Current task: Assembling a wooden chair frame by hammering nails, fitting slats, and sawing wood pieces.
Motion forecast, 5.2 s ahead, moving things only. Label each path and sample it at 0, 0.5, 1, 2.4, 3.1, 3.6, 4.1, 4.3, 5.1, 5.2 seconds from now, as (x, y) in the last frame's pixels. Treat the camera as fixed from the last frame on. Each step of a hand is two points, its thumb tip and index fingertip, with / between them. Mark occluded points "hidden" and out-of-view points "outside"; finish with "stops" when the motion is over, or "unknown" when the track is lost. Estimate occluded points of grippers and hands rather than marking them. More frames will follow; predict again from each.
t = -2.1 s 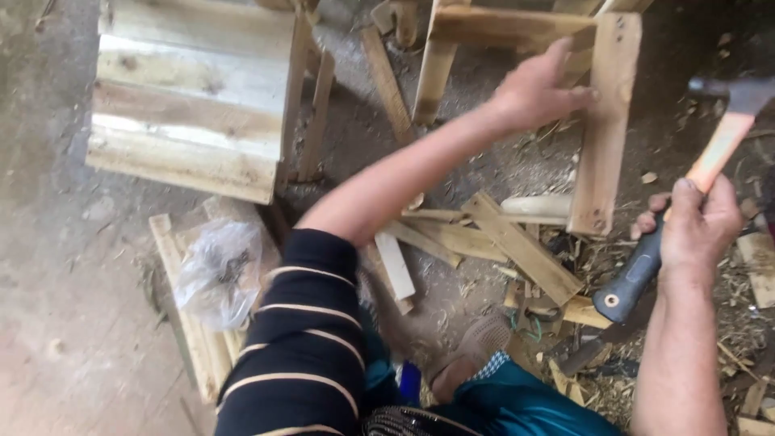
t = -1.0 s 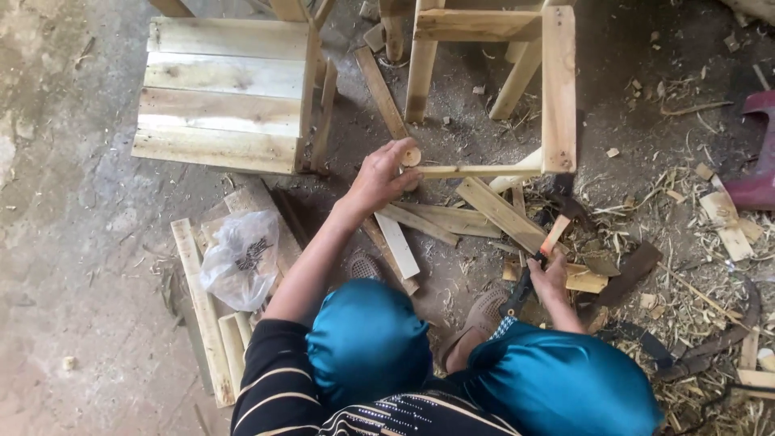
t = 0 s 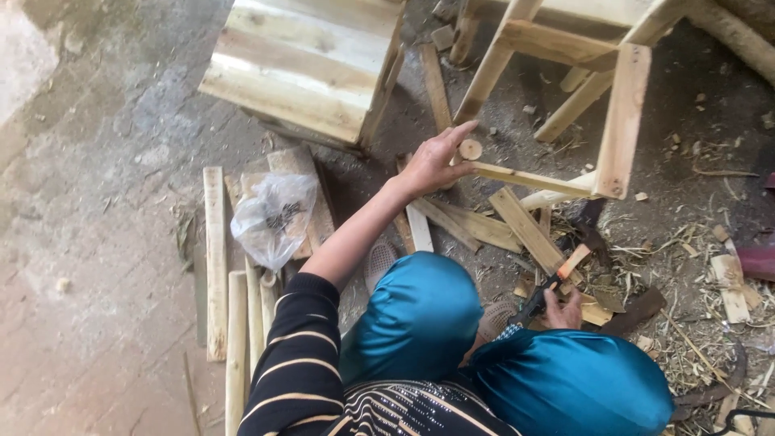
claw hammer with orange and black handle: (561, 274) (587, 279) stops
pale flat wooden slat: (418, 224) (408, 207) (373, 200) (548, 90) (514, 131) (532, 108) (504, 105) (505, 95) (495, 98) (495, 98)
left hand: (476, 170)/(478, 117) (419, 235)/(396, 216) (389, 247)/(358, 208) (529, 143)/(541, 133) (492, 151)/(534, 115) (457, 114)/(446, 80) (478, 127)/(471, 112) (475, 125)/(472, 112) (464, 131)/(473, 122) (465, 130)/(473, 120)
right hand: (546, 290)/(573, 284) (624, 282)/(639, 270) (580, 284)/(590, 258) (592, 171)/(583, 152) (593, 173)/(639, 118) (526, 190)/(553, 185) (470, 170)/(508, 149) (472, 166)/(511, 141) (476, 159)/(490, 131) (473, 158)/(488, 130)

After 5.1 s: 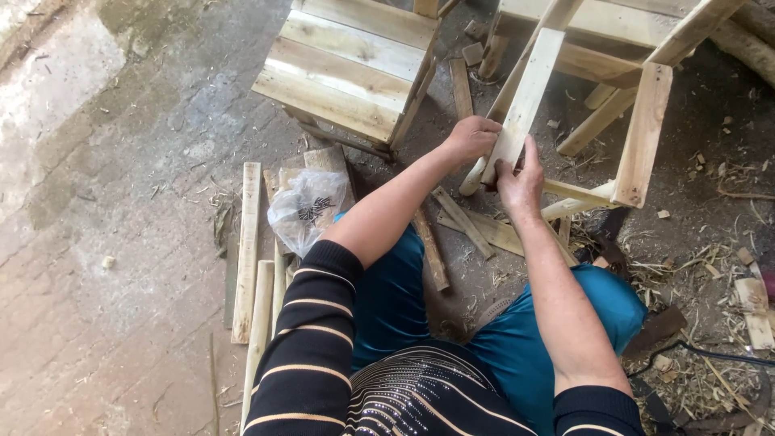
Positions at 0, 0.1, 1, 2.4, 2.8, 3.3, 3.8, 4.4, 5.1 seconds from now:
left hand: (492, 136)/(501, 128) (492, 135)/(501, 127) (491, 149)/(502, 130) (495, 151)/(491, 145) (500, 147)/(494, 150) (500, 146)/(496, 149) (503, 148)/(497, 153) (503, 151)/(499, 155) (507, 150)/(505, 143)
right hand: (503, 161)/(517, 135) (499, 161)/(516, 134) (504, 162)/(520, 134) (571, 158)/(585, 147) (634, 164)/(637, 173) (635, 165)/(636, 177) (635, 164)/(637, 175) (639, 167)/(638, 178) (653, 163)/(668, 163)

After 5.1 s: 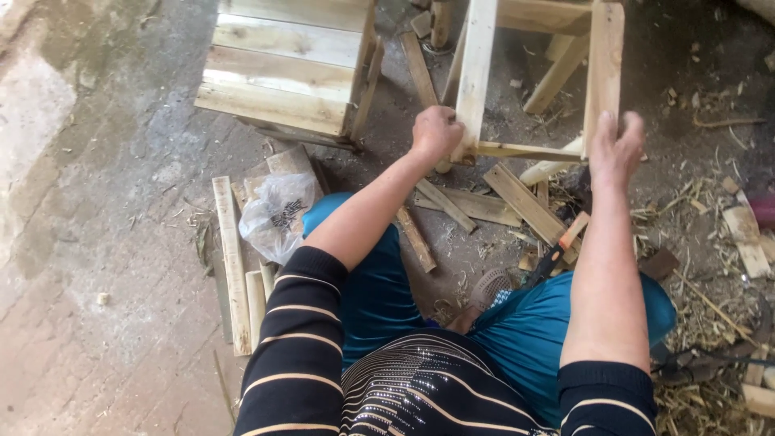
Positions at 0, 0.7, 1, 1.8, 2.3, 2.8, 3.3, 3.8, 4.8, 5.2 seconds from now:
right hand: (606, 113)/(623, 110) (447, 167)/(463, 123) (447, 168)/(463, 124) (444, 166)/(460, 125) (441, 167)/(457, 126) (494, 156)/(509, 128) (461, 187)/(475, 151) (449, 181)/(458, 144) (461, 157)/(468, 135) (479, 154)/(474, 153)

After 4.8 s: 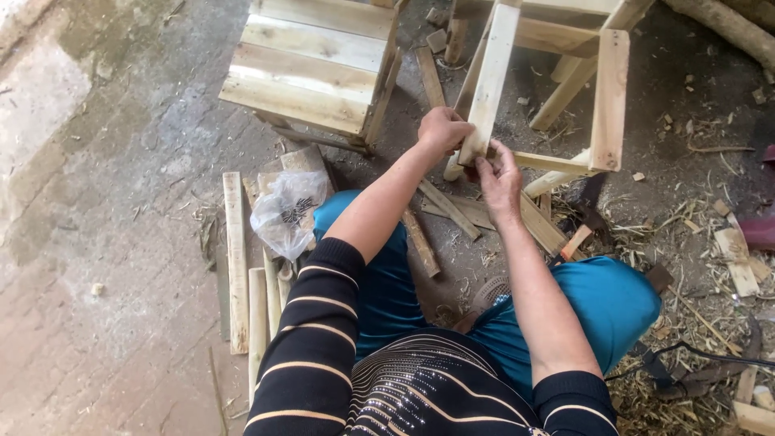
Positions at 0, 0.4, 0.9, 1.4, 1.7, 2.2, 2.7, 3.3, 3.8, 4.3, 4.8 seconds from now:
claw hammer with orange and black handle: (572, 247) (572, 247) (572, 247) (572, 247) (572, 247) (572, 247) (572, 247) (572, 247) (572, 247) (572, 260) (630, 290)
pale flat wooden slat: (490, 81) (490, 82) (492, 82) (490, 83) (495, 79) (431, 186) (448, 201) (432, 184) (428, 176) (419, 182) (417, 176)
left hand: (470, 128)/(462, 131) (471, 129)/(464, 130) (473, 128)/(464, 130) (472, 124)/(456, 106) (502, 156)/(521, 127) (515, 204)/(505, 195) (525, 223)/(521, 212) (492, 177)/(485, 170) (469, 152)/(462, 149) (458, 153)/(453, 151) (452, 147)/(447, 150)
right hand: (480, 159)/(487, 138) (495, 158)/(490, 158) (489, 152)/(479, 151) (487, 152)/(482, 154) (509, 166)/(502, 166) (530, 204)/(529, 195) (537, 222)/(535, 216) (715, 335)/(726, 329) (579, 347)/(594, 350) (533, 292)/(549, 290) (590, 318)/(616, 323)

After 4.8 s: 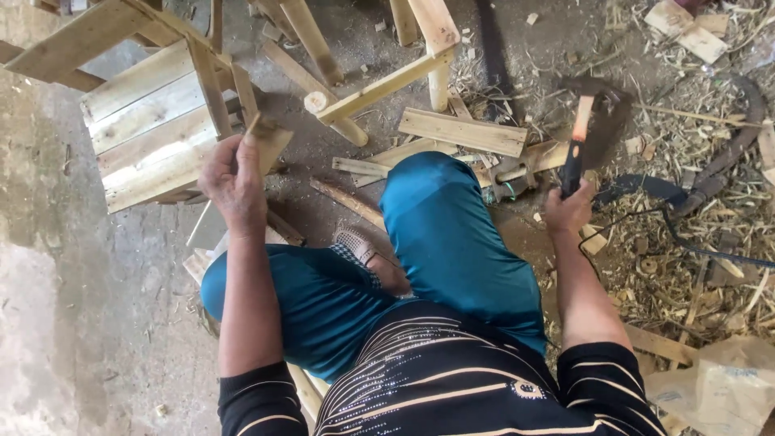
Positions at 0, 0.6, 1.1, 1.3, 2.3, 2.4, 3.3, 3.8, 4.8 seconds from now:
claw hammer with orange and black handle: (578, 139) (572, 110) stops
pale flat wooden slat: (239, 185) (234, 180) (135, 226) (157, 299) (261, 290) (269, 278) (282, 308) (269, 304) (261, 297)
dark hand saw with green string: (492, 55) (492, 55) (553, 58) (615, 93) (386, 71) (363, 84) (354, 174) (343, 172) (314, 181)
clear plastic bag of nails: (215, 262) (215, 262) (215, 262) (215, 262) (215, 262) (215, 262) (215, 262) (215, 262) (199, 268)
left hand: (248, 139)/(253, 142) (260, 129)/(257, 132) (111, 183)/(121, 182) (133, 251)/(140, 250) (237, 246)/(243, 251) (250, 233)/(255, 239) (266, 267)/(271, 271) (249, 255)/(253, 261) (238, 285)/(246, 282)
right hand: (556, 189)/(582, 179) (516, 175)/(530, 166) (561, 167)/(572, 180) (589, 146)/(587, 157) (369, 117)/(378, 131) (324, 129)/(344, 146) (396, 196)/(389, 184) (407, 206)/(411, 192) (278, 271)/(261, 268)

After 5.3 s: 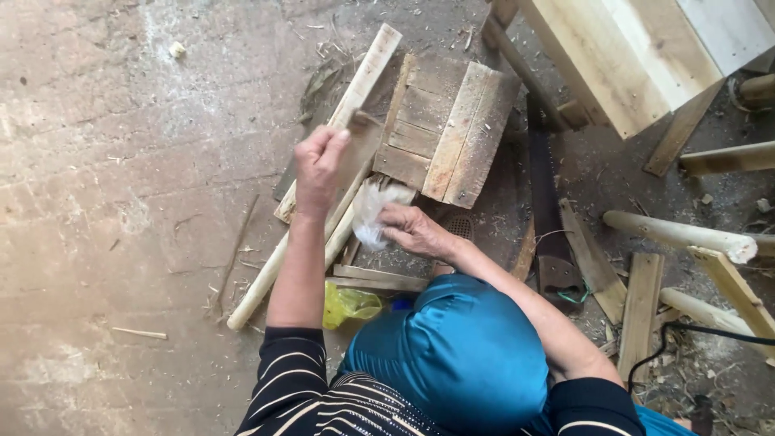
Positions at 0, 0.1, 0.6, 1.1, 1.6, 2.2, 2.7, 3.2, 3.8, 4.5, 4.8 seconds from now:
pale flat wooden slat: (343, 176) (335, 181) (372, 192) (377, 179) (387, 154) (407, 128) (420, 119) (421, 133) (418, 134) (367, 185) (360, 201)
clear plastic bag of nails: (378, 212) (368, 230) (378, 268) stops
small worn wooden stool: (446, 127) (446, 127) (448, 126) (449, 130) (437, 140) (437, 147) (433, 146) (434, 145) (439, 143) (433, 144) (423, 141)
left hand: (343, 135)/(347, 146) (366, 134)/(364, 140) (416, 158)/(409, 165) (428, 145)/(418, 154) (458, 129)/(443, 137) (471, 102)/(460, 108) (488, 106)/(478, 106) (481, 105)/(471, 106) (442, 82)/(442, 97) (374, 133)/(375, 138) (365, 143)/(370, 147)
right hand: (383, 235)/(378, 234) (382, 241)/(382, 243) (445, 182)/(493, 160) (450, 186)/(485, 158) (456, 196)/(480, 157) (457, 200)/(478, 159) (457, 201)/(478, 164) (441, 178)/(488, 141) (446, 179)/(494, 147) (450, 182)/(477, 149) (448, 177)/(474, 138)

